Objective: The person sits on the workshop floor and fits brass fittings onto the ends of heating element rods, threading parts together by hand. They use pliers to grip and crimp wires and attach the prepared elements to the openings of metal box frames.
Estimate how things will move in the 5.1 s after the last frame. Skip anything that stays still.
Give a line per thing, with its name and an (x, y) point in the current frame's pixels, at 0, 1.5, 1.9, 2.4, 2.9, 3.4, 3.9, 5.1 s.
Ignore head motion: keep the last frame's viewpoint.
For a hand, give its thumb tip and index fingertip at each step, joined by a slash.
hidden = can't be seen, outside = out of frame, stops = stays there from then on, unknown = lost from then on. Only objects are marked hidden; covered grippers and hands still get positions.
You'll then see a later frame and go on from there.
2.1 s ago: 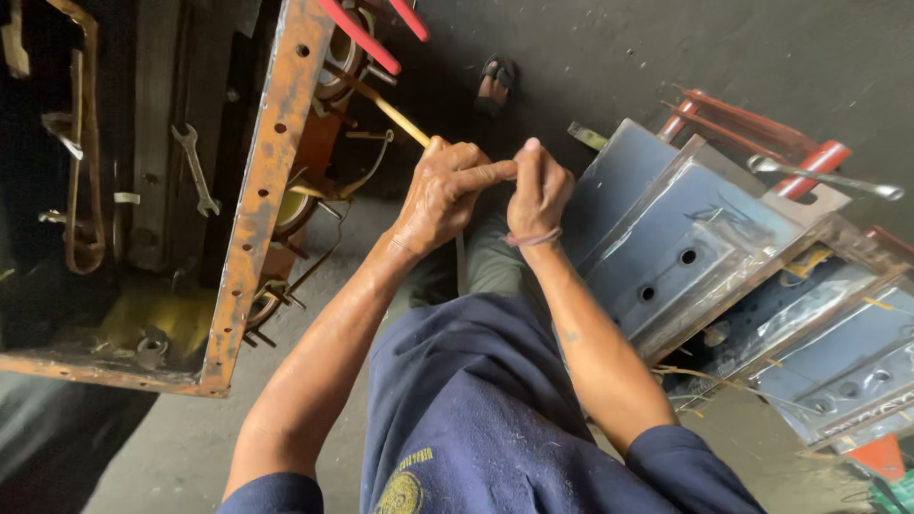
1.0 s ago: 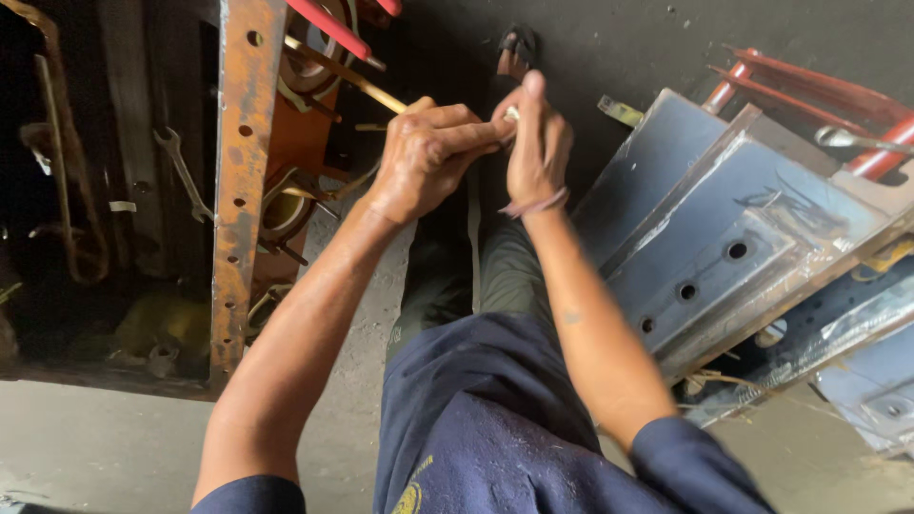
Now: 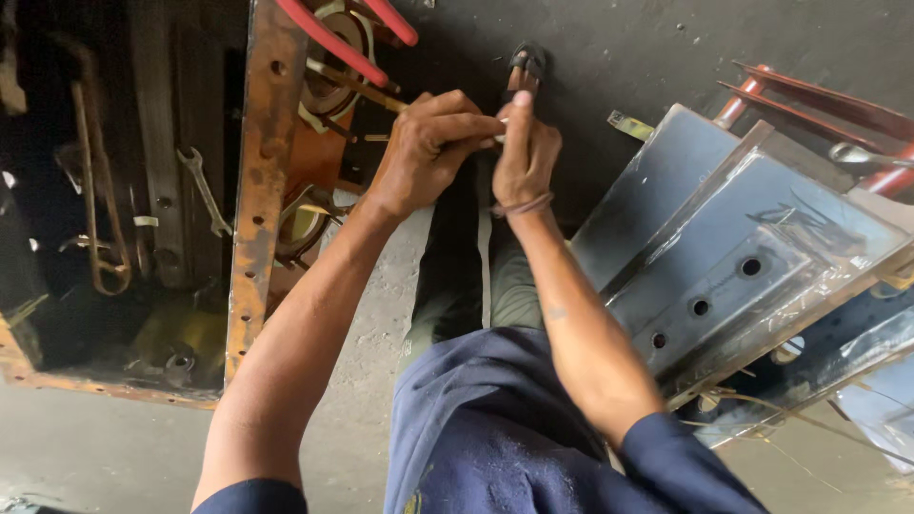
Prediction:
paper-wrapped wire lead with brass stud: (397, 104) (480, 129) (481, 135) (414, 102) (490, 115) (515, 72) (446, 25) (446, 25)
paper-wrapped wire lead with brass stud: (340, 213) (340, 213) (340, 213) (340, 213) (340, 213) (340, 213) (369, 233) (329, 402)
left hand: (484, 140)/(494, 125) (460, 141)/(470, 121) (464, 139)/(467, 122) (475, 139)/(475, 101) (494, 116)/(516, 129) (489, 111)/(498, 102) (382, 179)/(387, 174) (456, 342)/(459, 339)
right hand: (537, 100)/(506, 130) (476, 90)/(461, 129) (474, 95)/(473, 138) (488, 107)/(483, 137) (531, 148)/(553, 163) (533, 140)/(564, 125) (564, 205)/(587, 181) (492, 323)/(501, 318)

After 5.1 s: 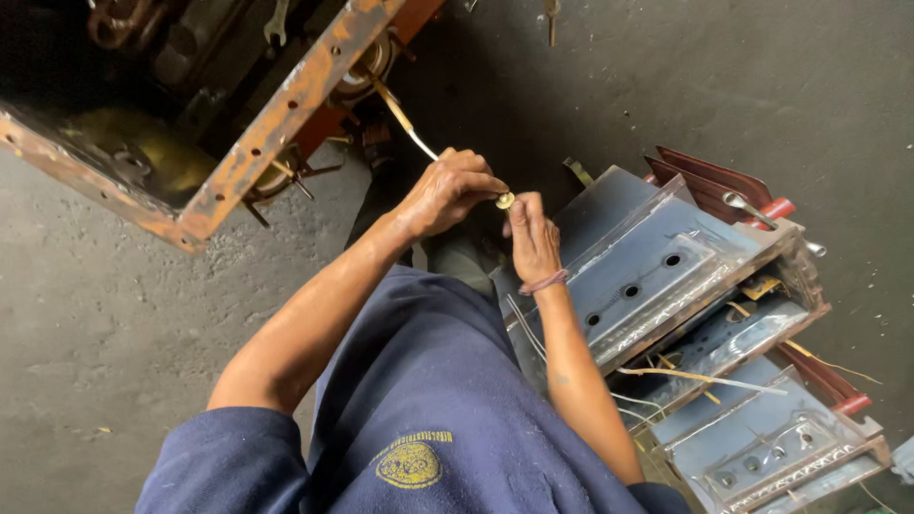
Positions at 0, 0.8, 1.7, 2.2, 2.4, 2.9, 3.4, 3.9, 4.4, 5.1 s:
paper-wrapped wire lead with brass stud: (424, 147) (384, 117) (381, 83) (387, 71) (416, 52) (481, 141) (518, 205) (521, 189) (479, 104) (442, 98)
left hand: (496, 197)/(504, 190) (479, 164)/(498, 155) (478, 133)/(499, 116) (470, 122)/(490, 108) (443, 142)/(465, 137) (411, 136)/(433, 124) (420, 138)/(448, 135) (409, 121)/(428, 113) (431, 137)/(451, 131) (438, 116)/(461, 101)
right hand: (521, 199)/(513, 216) (509, 135)/(480, 162) (501, 62)/(464, 97) (515, 80)/(484, 113) (486, 87)/(471, 118) (458, 97)/(417, 133) (479, 91)/(453, 124) (472, 82)/(447, 127) (468, 98)/(447, 140) (466, 58)/(437, 99)

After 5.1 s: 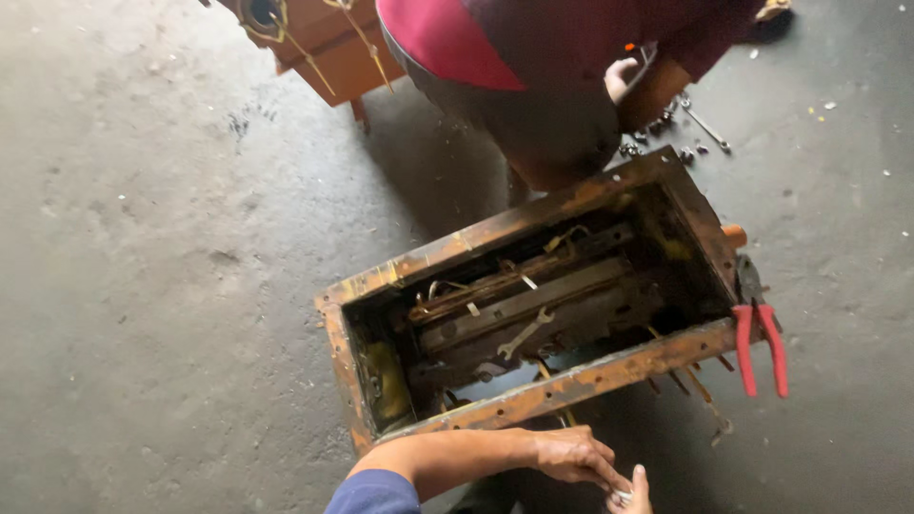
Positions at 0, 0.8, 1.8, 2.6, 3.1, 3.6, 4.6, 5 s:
paper-wrapped wire lead with brass stud: (623, 495) (625, 508) (605, 505) (590, 509) outside outside (591, 471) (591, 471)
paper-wrapped wire lead with brass stud: hidden hidden hidden hidden hidden hidden (481, 464) outside
left hand: (604, 487)/(631, 490) (596, 499)/(621, 504) (581, 499)/(600, 501) (573, 507)/(595, 493) (574, 512)/outside outside (495, 466)/(477, 443) (475, 495)/(489, 502)
right hand: (642, 444)/(603, 462) (626, 487)/(588, 504) (621, 485)/(586, 494) (572, 500)/outside outside outside outside outside

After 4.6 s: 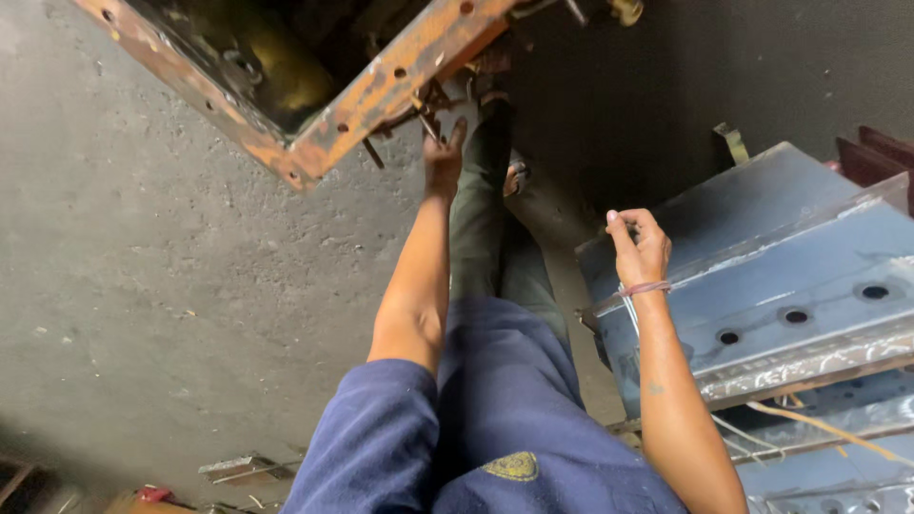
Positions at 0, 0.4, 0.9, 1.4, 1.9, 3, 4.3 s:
paper-wrapped wire lead with brass stud: (450, 104) (491, 197) (488, 241) (427, 240) (469, 228) (422, 163) (425, 119)
left hand: (469, 98)/(435, 79) (451, 141)/(472, 143) (425, 134)/(448, 153) (485, 324)/(497, 316) (487, 194)/(508, 192) (514, 242)/(534, 233) (492, 199)/(521, 201)
right hand: (609, 214)/(614, 219) (531, 259)/(570, 227) (529, 315)/(513, 314) (523, 300)/(518, 295) (512, 205)/(476, 222) (563, 212)/(535, 200) (554, 151)/(520, 166)

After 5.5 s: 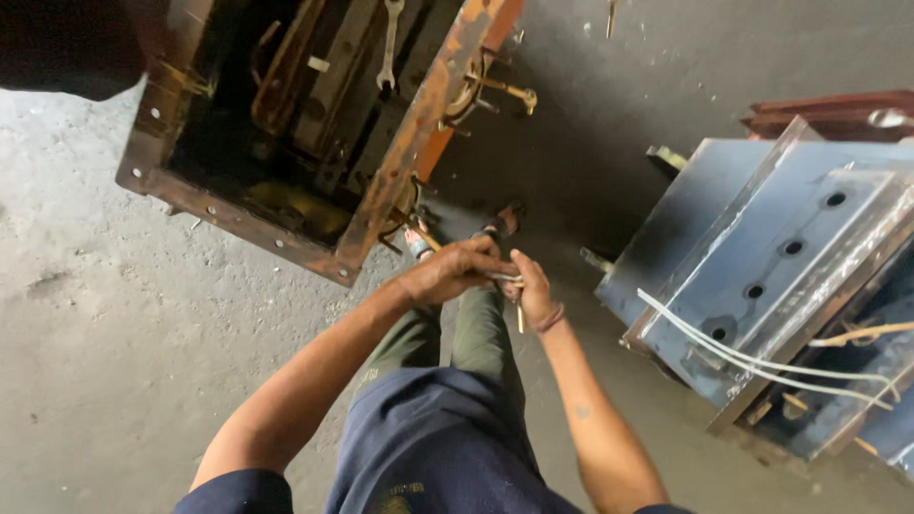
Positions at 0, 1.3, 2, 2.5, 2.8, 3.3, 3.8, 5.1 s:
paper-wrapped wire lead with brass stud: (503, 277) (497, 296) (493, 286) (490, 285) (484, 284) (482, 273) (488, 283) (483, 277)
left hand: (493, 286)/(518, 269) (491, 300)/(505, 286) (481, 285)/(506, 278) (479, 288)/(497, 276) (474, 281)/(493, 274) (452, 273)/(475, 253) (470, 279)/(492, 274) (476, 280)/(481, 271)
right hand: (520, 244)/(502, 272) (507, 266)/(490, 298) (522, 259)/(503, 283) (504, 258)/(487, 292) (501, 259)/(486, 288) (512, 265)/(493, 280) (499, 250)/(483, 277) (495, 258)/(484, 268)

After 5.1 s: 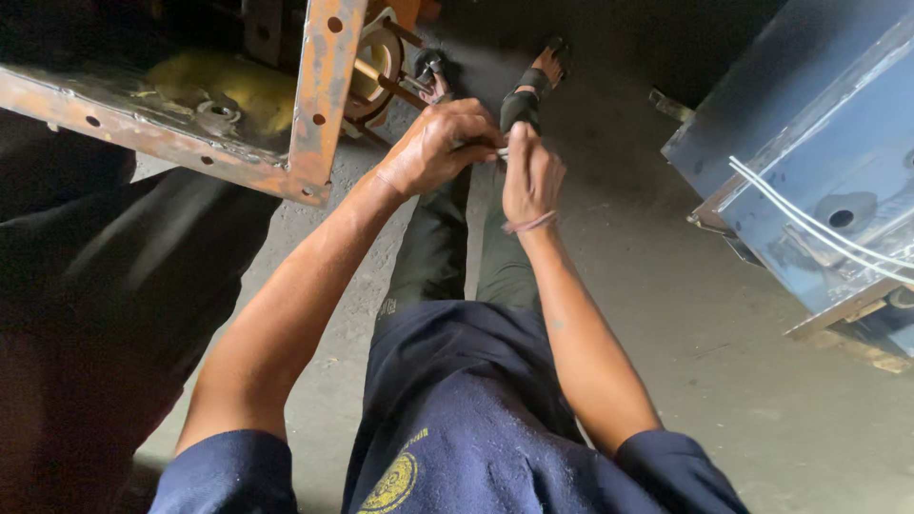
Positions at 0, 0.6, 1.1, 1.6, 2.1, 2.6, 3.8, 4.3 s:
red-handled pliers: hidden hidden hidden hidden hidden hidden (765, 379) (777, 424)
paper-wrapped wire lead with brass stud: (500, 153) (505, 147) (512, 173) (479, 123) hidden hidden hidden hidden
left hand: (489, 160)/(495, 147) (490, 160)/(504, 122) (491, 172)/(506, 155) (495, 130)/(493, 121) outside unknown
right hand: (516, 123)/(504, 136) (526, 114)/(505, 144) (525, 141)/(532, 177) (570, 138)/(590, 139) (677, 168)/(676, 185) (766, 126)/(755, 150) (763, 376)/(760, 365) (778, 412)/(765, 409)

